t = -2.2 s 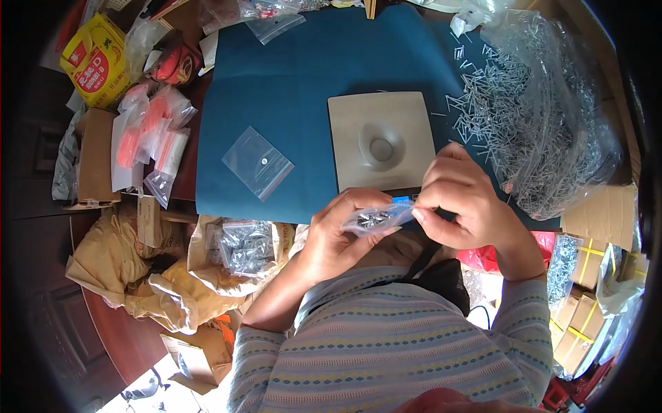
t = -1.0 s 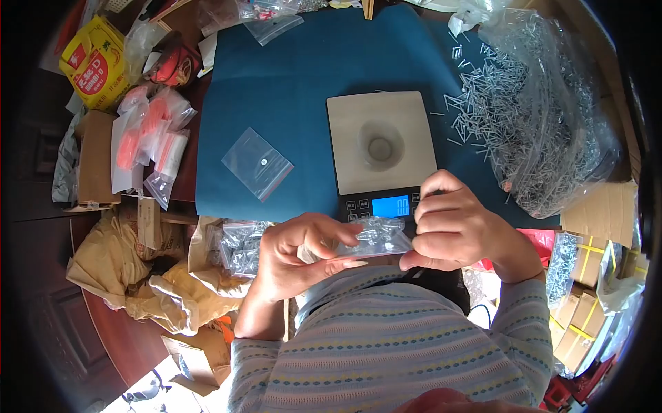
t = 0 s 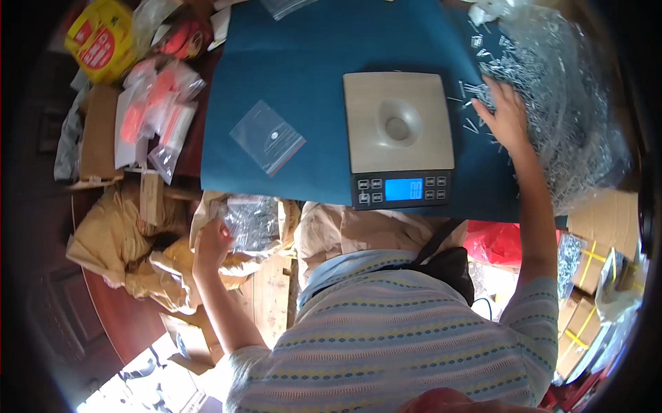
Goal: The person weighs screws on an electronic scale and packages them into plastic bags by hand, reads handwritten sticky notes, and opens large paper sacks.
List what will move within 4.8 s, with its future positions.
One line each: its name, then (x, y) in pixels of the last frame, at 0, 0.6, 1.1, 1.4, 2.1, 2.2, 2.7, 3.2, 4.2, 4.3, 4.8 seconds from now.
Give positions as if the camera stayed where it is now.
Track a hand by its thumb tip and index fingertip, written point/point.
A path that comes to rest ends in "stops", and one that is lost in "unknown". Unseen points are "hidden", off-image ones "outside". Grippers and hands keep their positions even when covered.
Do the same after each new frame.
small clear zip bag: (268, 137) (268, 137) (265, 131) (289, 136) (305, 158) (308, 159) (320, 160) (327, 181) (332, 212) (332, 211) (395, 226)
handful of silver screws: hidden (504, 99) (490, 81) (435, 87) (397, 124) stops
left hand: (230, 238)/(225, 233) (232, 225)/(224, 223) (279, 166)/(282, 148) (303, 168)/(310, 150) (282, 172)/(288, 161) (285, 172)/(292, 161) (298, 179)/(308, 166) (306, 187)/(319, 173) (345, 212)/(335, 204) (345, 212)/(334, 203) (397, 245)/(403, 214)
right hand: (477, 101)/(487, 77) (496, 107)/(495, 91) (493, 66)/(486, 67) (411, 82)/(411, 82) (462, 139)/(465, 125) (444, 175)/(451, 151) (420, 194)/(426, 190) (439, 130)/(447, 122) (472, 125)/(477, 122) (474, 121)/(481, 122) (430, 148)/(424, 131)

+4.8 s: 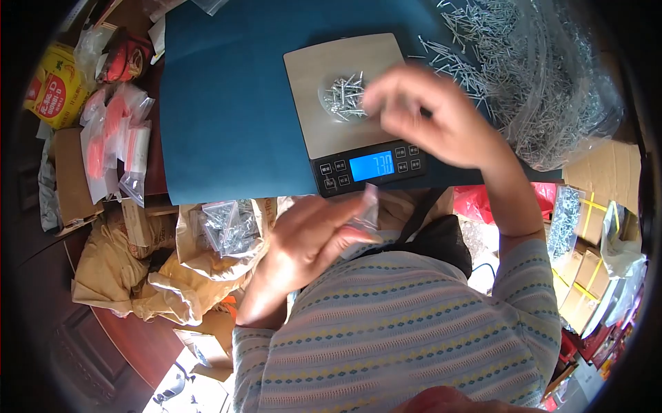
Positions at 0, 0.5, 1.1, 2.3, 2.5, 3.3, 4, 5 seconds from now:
small clear zip bag: (364, 212) (360, 216) (284, 188) (262, 161) (260, 155) (310, 161) (246, 211) (191, 265)
handful of silver screws: (345, 96) (345, 96) (345, 96) (345, 96) (345, 96) (314, 146) (283, 199) (206, 259)
clear plastic weighing cup: (343, 96) (343, 96) (343, 96) (343, 96) (343, 96) (311, 132) (337, 90) (337, 90)
left hand: (365, 238)/(363, 202) (337, 242)/(316, 246) (274, 202)/(262, 206) (262, 184)/(256, 184) (257, 180)/(252, 179) (313, 164)/(315, 154) (248, 226)/(232, 212) (193, 278)/(179, 266)
right hand: (381, 120)/(371, 101) (398, 167)/(400, 168) (385, 95)/(383, 44) (380, 134)/(366, 51) (365, 142)/(354, 53) (335, 137)/(281, 118) (283, 163)/(287, 163) (205, 247)/(198, 238)

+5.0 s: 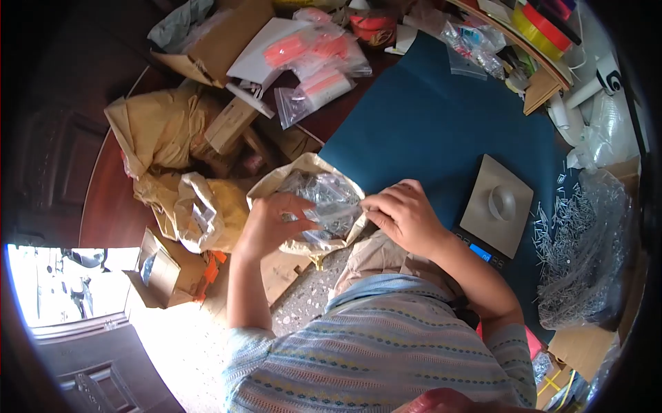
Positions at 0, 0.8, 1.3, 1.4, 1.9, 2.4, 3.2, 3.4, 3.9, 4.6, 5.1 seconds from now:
small clear zip bag: (334, 217) (312, 209) hidden hidden hidden hidden hidden hidden hidden hidden hidden
brown paper sack of bagged screws: (308, 204) (310, 208) (316, 217) (319, 219) (295, 271) (306, 253) (309, 254) (306, 254) (301, 257) (260, 294) (227, 307)
left hand: (312, 225)/(307, 205) (292, 178)/(277, 185) (297, 194)/(289, 193) (297, 206)/(291, 203) (273, 293)/(276, 292) (267, 241)/(271, 245) (292, 289)/(291, 287) (284, 282)/(285, 278) (295, 292)/(291, 289) (239, 312)/(232, 304) (187, 312)/(183, 305)
right hand: (369, 216)/(370, 206) (350, 224)/(351, 229) (353, 232)/(352, 228) (354, 235)/(352, 230) (340, 274)/(345, 273) (341, 242)/(346, 240) (338, 229)/(356, 230) (349, 227)/(360, 224) (331, 212)/(340, 210) (303, 265)/(312, 270) (272, 323)/(282, 327)

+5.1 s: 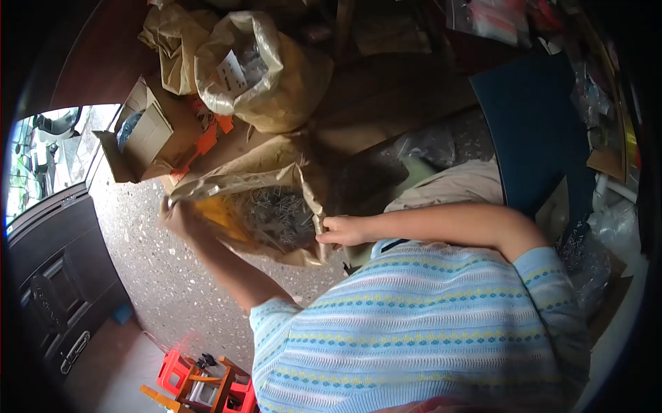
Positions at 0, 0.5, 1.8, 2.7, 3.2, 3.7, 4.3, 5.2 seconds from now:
brown paper sack of bagged screws: (259, 204) (262, 208) (609, 156) stops
teal desk mat: (538, 139) (538, 139) (538, 139) (530, 139) (525, 156) (526, 159) stops
white patterned paper label: hidden hidden hidden hidden (589, 110) (576, 97) (577, 101) (595, 104)
clear plastic bag with red print: hidden hidden (606, 116) (616, 111) (604, 125) (604, 140) stops
left hand: (184, 199)/(180, 189) (186, 186)/(185, 182) (510, 145)/(519, 145) (552, 70)/(548, 56) (554, 133)/(559, 134) (553, 140)/(560, 142) stops
right hand: (315, 236)/(319, 242) (354, 247)/(348, 242) (586, 140)/(587, 131) (590, 111)/(594, 101) (597, 105)/(595, 100) (574, 103)/(579, 104) (575, 117)/(579, 109) (596, 109)/(596, 107)

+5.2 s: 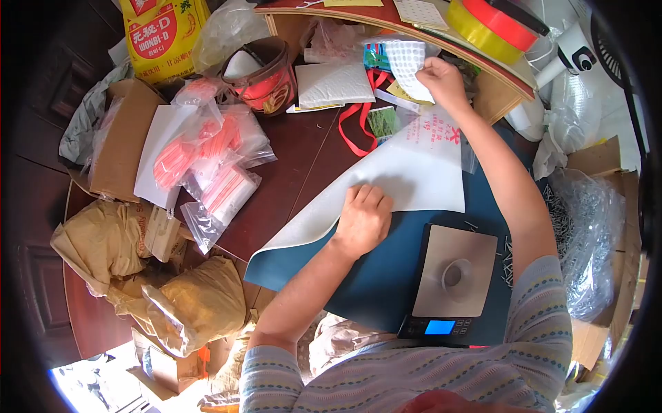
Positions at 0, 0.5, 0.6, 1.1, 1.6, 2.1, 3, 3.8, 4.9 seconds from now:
teal desk mat: (403, 227) (404, 225) (402, 225) (403, 226) (403, 217) (389, 210) stops
yellow handwritten sticky note: hidden hidden hidden (416, 103) (394, 47) (409, 61) (463, 98) (473, 138) (325, 282)
stuck-together yellow sticky notes: hidden hidden hidden hidden (387, 67) (389, 98) (396, 149) (397, 86) (394, 96)
white patterned paper label: (409, 70) (374, 96) (374, 96) (375, 95) (353, 51) (373, 59) (373, 59) (373, 59) hidden
left hand: (383, 213)/(390, 203) (385, 213)/(390, 202) (384, 213)/(390, 202) (383, 212)/(390, 201) (369, 196)/(378, 182) (338, 157)/(322, 132) (390, 136)/(388, 125) (391, 85)/(391, 100) (319, 297)/(321, 285)
right hand: (413, 75)/(415, 71) (413, 94)/(389, 80) (412, 93)/(388, 79) (412, 90)/(410, 81) (411, 41)/(420, 66) (436, 70)/(427, 77) (495, 132)/(487, 125) (492, 136)/(484, 126) (423, 295)/(414, 282)

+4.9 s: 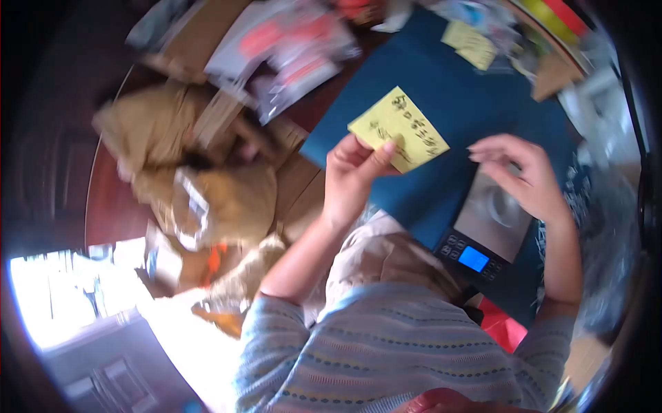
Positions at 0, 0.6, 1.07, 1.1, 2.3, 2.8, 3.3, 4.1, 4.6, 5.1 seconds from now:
yellow handwritten sticky note: (398, 130) (243, 328) hidden hidden hidden hidden hidden hidden hidden hidden
empty brown paper sack: hidden (276, 128) (276, 128) (276, 128) hidden hidden (320, 141) (292, 149) (274, 225) (283, 225)
left hand: (389, 143)/(392, 136) (233, 331)/(235, 328) (250, 300)/(245, 297) (250, 303)/(246, 301) (288, 131)/(292, 132) (282, 132)/(286, 133) (323, 176)/(317, 181) (261, 165)/(268, 164) (198, 231)/(206, 211) (268, 268)/(261, 262)
right hand: (486, 163)/(479, 151) (479, 192)/(468, 181) (440, 182)/(428, 169) (431, 177)/(418, 164) (327, 152)/(301, 129) (329, 149)/(302, 130) (326, 146)/(301, 129) (325, 145)/(299, 131) (299, 241)/(283, 202) (279, 206)/(279, 184)

